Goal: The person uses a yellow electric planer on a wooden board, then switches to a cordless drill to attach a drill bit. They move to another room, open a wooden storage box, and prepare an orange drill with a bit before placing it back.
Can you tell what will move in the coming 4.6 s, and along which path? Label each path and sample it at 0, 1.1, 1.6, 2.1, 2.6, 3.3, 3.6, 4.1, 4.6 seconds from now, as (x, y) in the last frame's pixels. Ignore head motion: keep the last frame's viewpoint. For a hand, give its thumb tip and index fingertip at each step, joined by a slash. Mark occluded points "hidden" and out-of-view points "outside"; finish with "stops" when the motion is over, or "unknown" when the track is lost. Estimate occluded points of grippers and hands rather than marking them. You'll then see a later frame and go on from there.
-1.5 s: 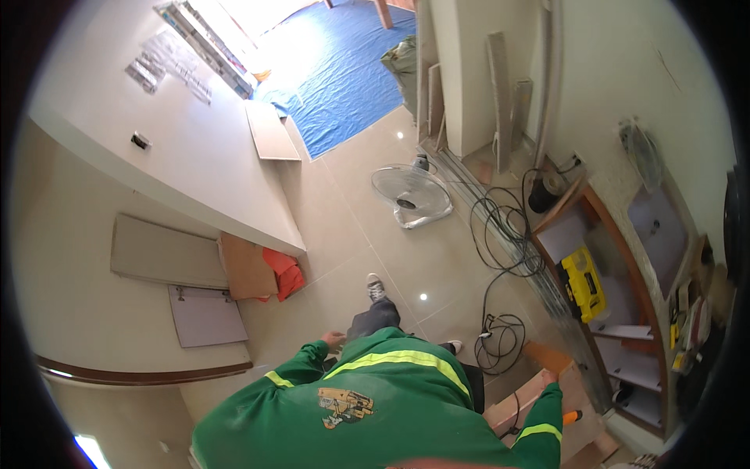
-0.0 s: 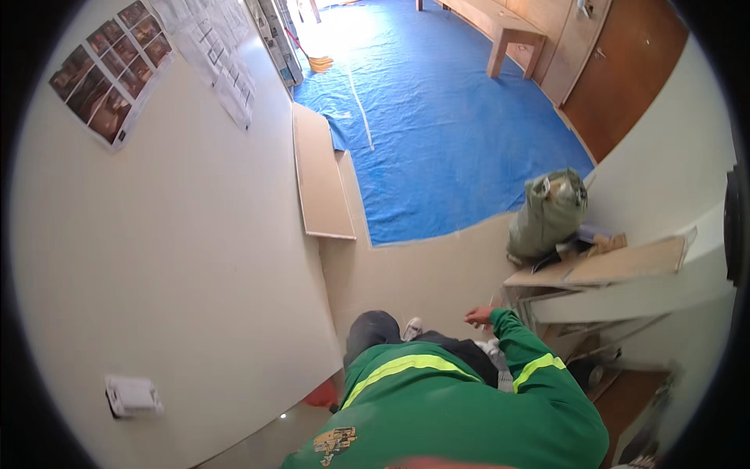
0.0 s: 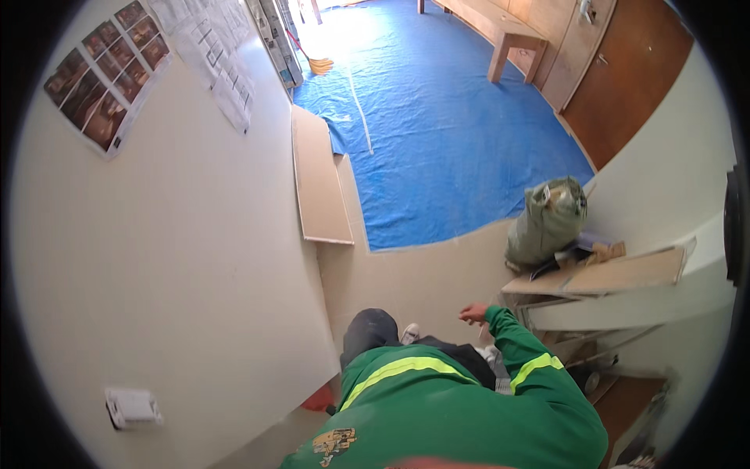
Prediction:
left hand: (339, 378)/(345, 382) (334, 158)/(334, 161) (347, 146)/(347, 150) (294, 84)/(295, 86) (282, 65)/(283, 69) (264, 116)/(267, 118) (234, 126)/(238, 128) (232, 140)/(236, 139) (204, 161)/(208, 163)
right hand: (458, 318)/(459, 316) (459, 187)/(463, 189) (388, 63)/(389, 67) (390, 68)/(392, 71) (338, 52)/(339, 55) (270, 59)/(271, 63) (256, 70)/(259, 73) (224, 97)/(227, 99) (184, 131)/(188, 132)

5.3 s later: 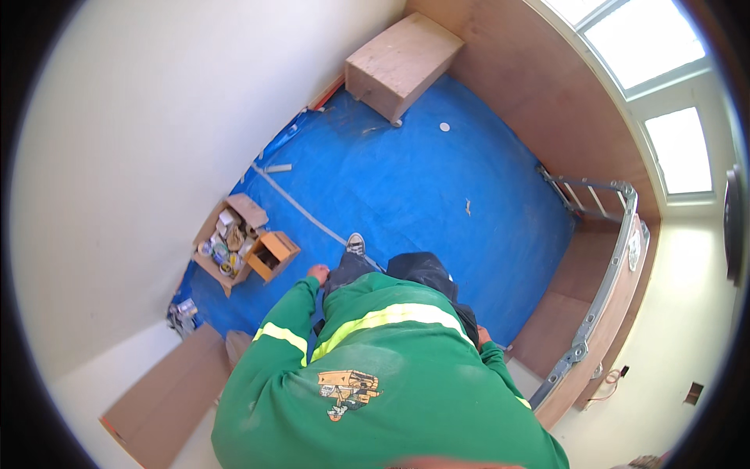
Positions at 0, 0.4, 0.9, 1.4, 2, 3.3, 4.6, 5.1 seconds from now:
plywood storage box lid: (404, 56) (404, 56) (404, 56) (404, 56) (404, 56) (408, 23) (385, 6) (385, 6)
orange corded drill: hidden hidden hidden hidden hidden (434, 39) (438, 63) (447, 61)
left hand: (330, 269)/(330, 270) (339, 164)/(341, 166) (366, 195)/(365, 201) (359, 115)/(360, 120) (376, 116)/(380, 132) (355, 55)/(350, 66) (343, 32)/(324, 47) (373, 69)/(362, 81)
right hand: (465, 322)/(462, 321) (489, 275)/(487, 276) (496, 129)/(494, 132) (491, 90)/(491, 95) (469, 46)/(476, 63) (446, 9)/(444, 11) (453, 67)/(450, 67) (466, 65)/(459, 65)

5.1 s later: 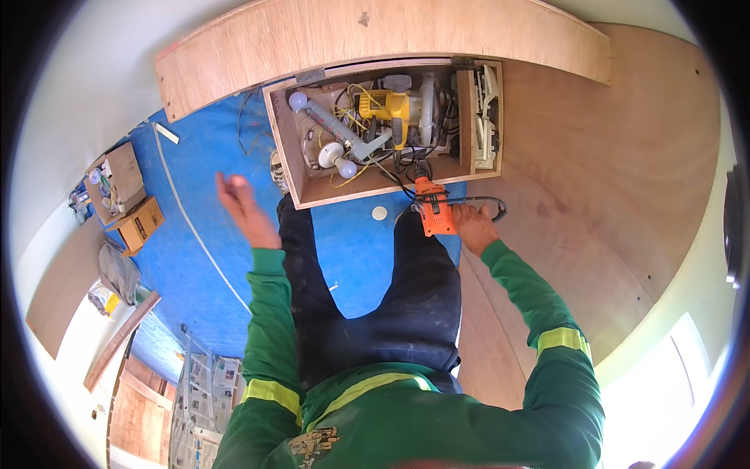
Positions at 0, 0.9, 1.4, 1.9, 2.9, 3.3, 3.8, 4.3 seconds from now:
orange corded drill: (435, 209) (424, 238) (432, 246) (415, 239) (410, 273) (451, 257) (438, 255) (452, 288)
grey caulking gun: (341, 129) (341, 129) (341, 129) (341, 129) (341, 129) (342, 132) (355, 121) (355, 121)
left hand: (241, 181)/(226, 174) (393, 195)/(393, 196) (399, 215)/(397, 215) (389, 219)/(389, 216) (386, 167)/(374, 168) (385, 154)/(383, 159) (425, 138)/(424, 128) (449, 174)/(446, 166)
right hand: (465, 224)/(459, 210) (427, 269)/(435, 250) (425, 264)/(423, 262) (404, 264)/(408, 261) (424, 300)/(428, 287) (467, 276)/(468, 268) (449, 284)/(459, 269) (450, 316)/(460, 303)

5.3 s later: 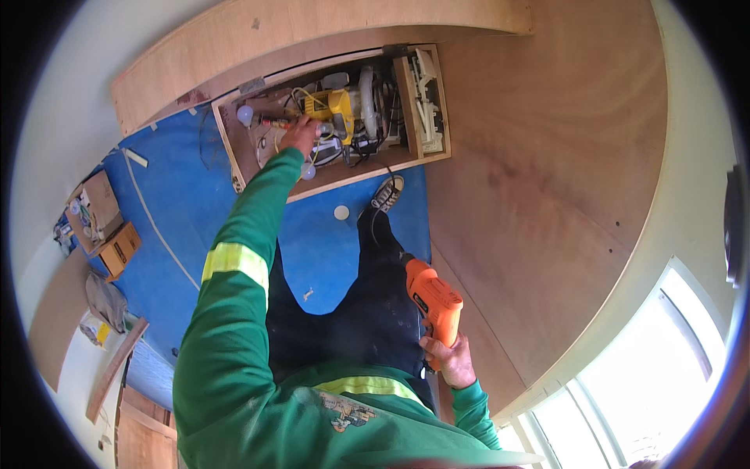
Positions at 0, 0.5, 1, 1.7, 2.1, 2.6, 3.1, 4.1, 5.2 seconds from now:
orange corded drill: (434, 299) (418, 292) (331, 338) outside outside outside outside outside outside
grey caulking gun: (293, 124) (295, 142) (289, 159) (289, 159) (289, 159) (289, 159) (289, 159) (289, 159) hidden
small metal chuck key: hidden hidden hidden hidden hidden (396, 396) (410, 411) (392, 413) hidden
left hand: (317, 136)/(317, 129) (347, 156)/(343, 139) (299, 291)/(359, 281) outside outside outside outside unknown
right hand: (422, 342)/(427, 327) (404, 338)/(409, 321) (359, 386)/(376, 347) (402, 411)/(378, 393) (396, 422)/(384, 411) (392, 402)/(400, 392) (398, 417)/(424, 411) (408, 419)/(417, 410) unknown

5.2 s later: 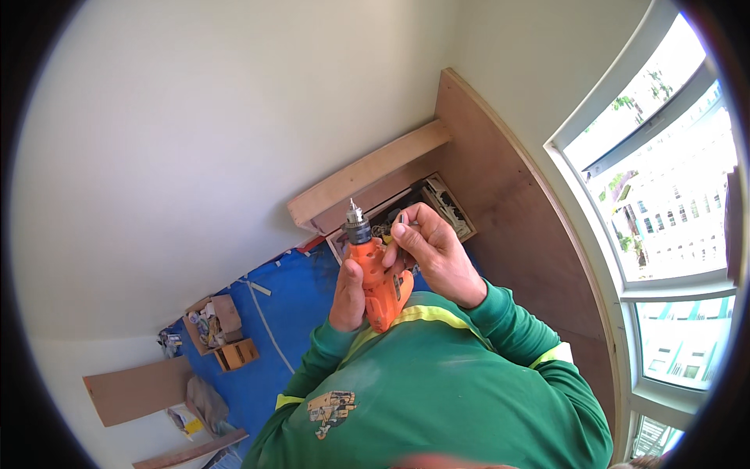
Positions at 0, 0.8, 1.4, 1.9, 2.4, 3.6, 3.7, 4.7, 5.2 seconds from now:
orange corded drill: (375, 279) (387, 285) (389, 279) (395, 277) (402, 280) (390, 267) (389, 267) (381, 258) (380, 258)
small metal chuck key: (402, 220) (403, 220) (401, 220) (417, 218) hidden (414, 208) (414, 207) (419, 213) (421, 215)
thin metal drill bit: (352, 203) (377, 209) (380, 206) (399, 209) (407, 205) (401, 202) (400, 200) (385, 196) (385, 195)
left hand: (342, 265)/(381, 245) (376, 277)/(390, 246) (388, 269)/(389, 241) (407, 275)/(400, 250) (406, 259)/(411, 247) (397, 235)/(408, 236) (393, 231)/(406, 235) (370, 219)/(394, 228) (375, 225)/(392, 225)
right hand: (400, 225)/(400, 233) (404, 216)/(404, 228) (405, 211)/(402, 227) (420, 216)/(421, 234) (422, 196)/(423, 217) (422, 206)/(414, 206) (421, 204)/(413, 205) (390, 188)/(388, 191) (428, 221)/(423, 200)

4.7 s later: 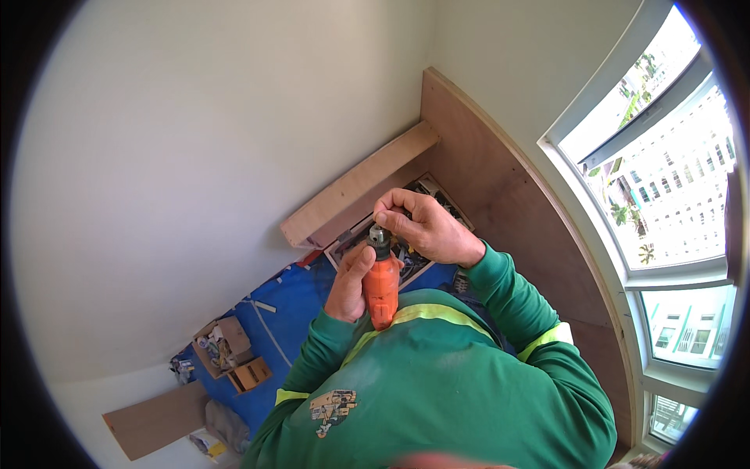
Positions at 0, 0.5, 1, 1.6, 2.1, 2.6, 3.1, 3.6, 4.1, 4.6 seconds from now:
orange corded drill: (381, 285) (380, 284) (392, 287) (406, 282) (411, 277) (414, 267) (401, 288) (394, 289) (390, 289) (383, 298)
small metal chuck key: (414, 235) (417, 236) (426, 242) (452, 271) (453, 274) (461, 242) (435, 249) (451, 226) (468, 199) (433, 243)
thin metal drill bit: (377, 224) (377, 218) (404, 217) (446, 232) (454, 235) (449, 225) (427, 226) (414, 237) (473, 188) (442, 221)
left hand: (365, 249)/(390, 250) (370, 252)/(388, 248) (394, 254)/(402, 251) (432, 274)/(425, 253) (437, 277)/(431, 252) (434, 269)/(426, 247) (406, 251)/(414, 265) (418, 268)/(412, 257) (404, 266)/(403, 265) (384, 271)/(388, 264)
right hand: (382, 215)/(380, 217) (425, 241)/(417, 219) (430, 242)/(436, 236) (456, 255)/(464, 260) (461, 254)/(469, 259) (453, 238)/(459, 244) (459, 271)/(449, 266) (422, 234)/(416, 235) (485, 174)/(474, 175) (439, 225)/(432, 212)

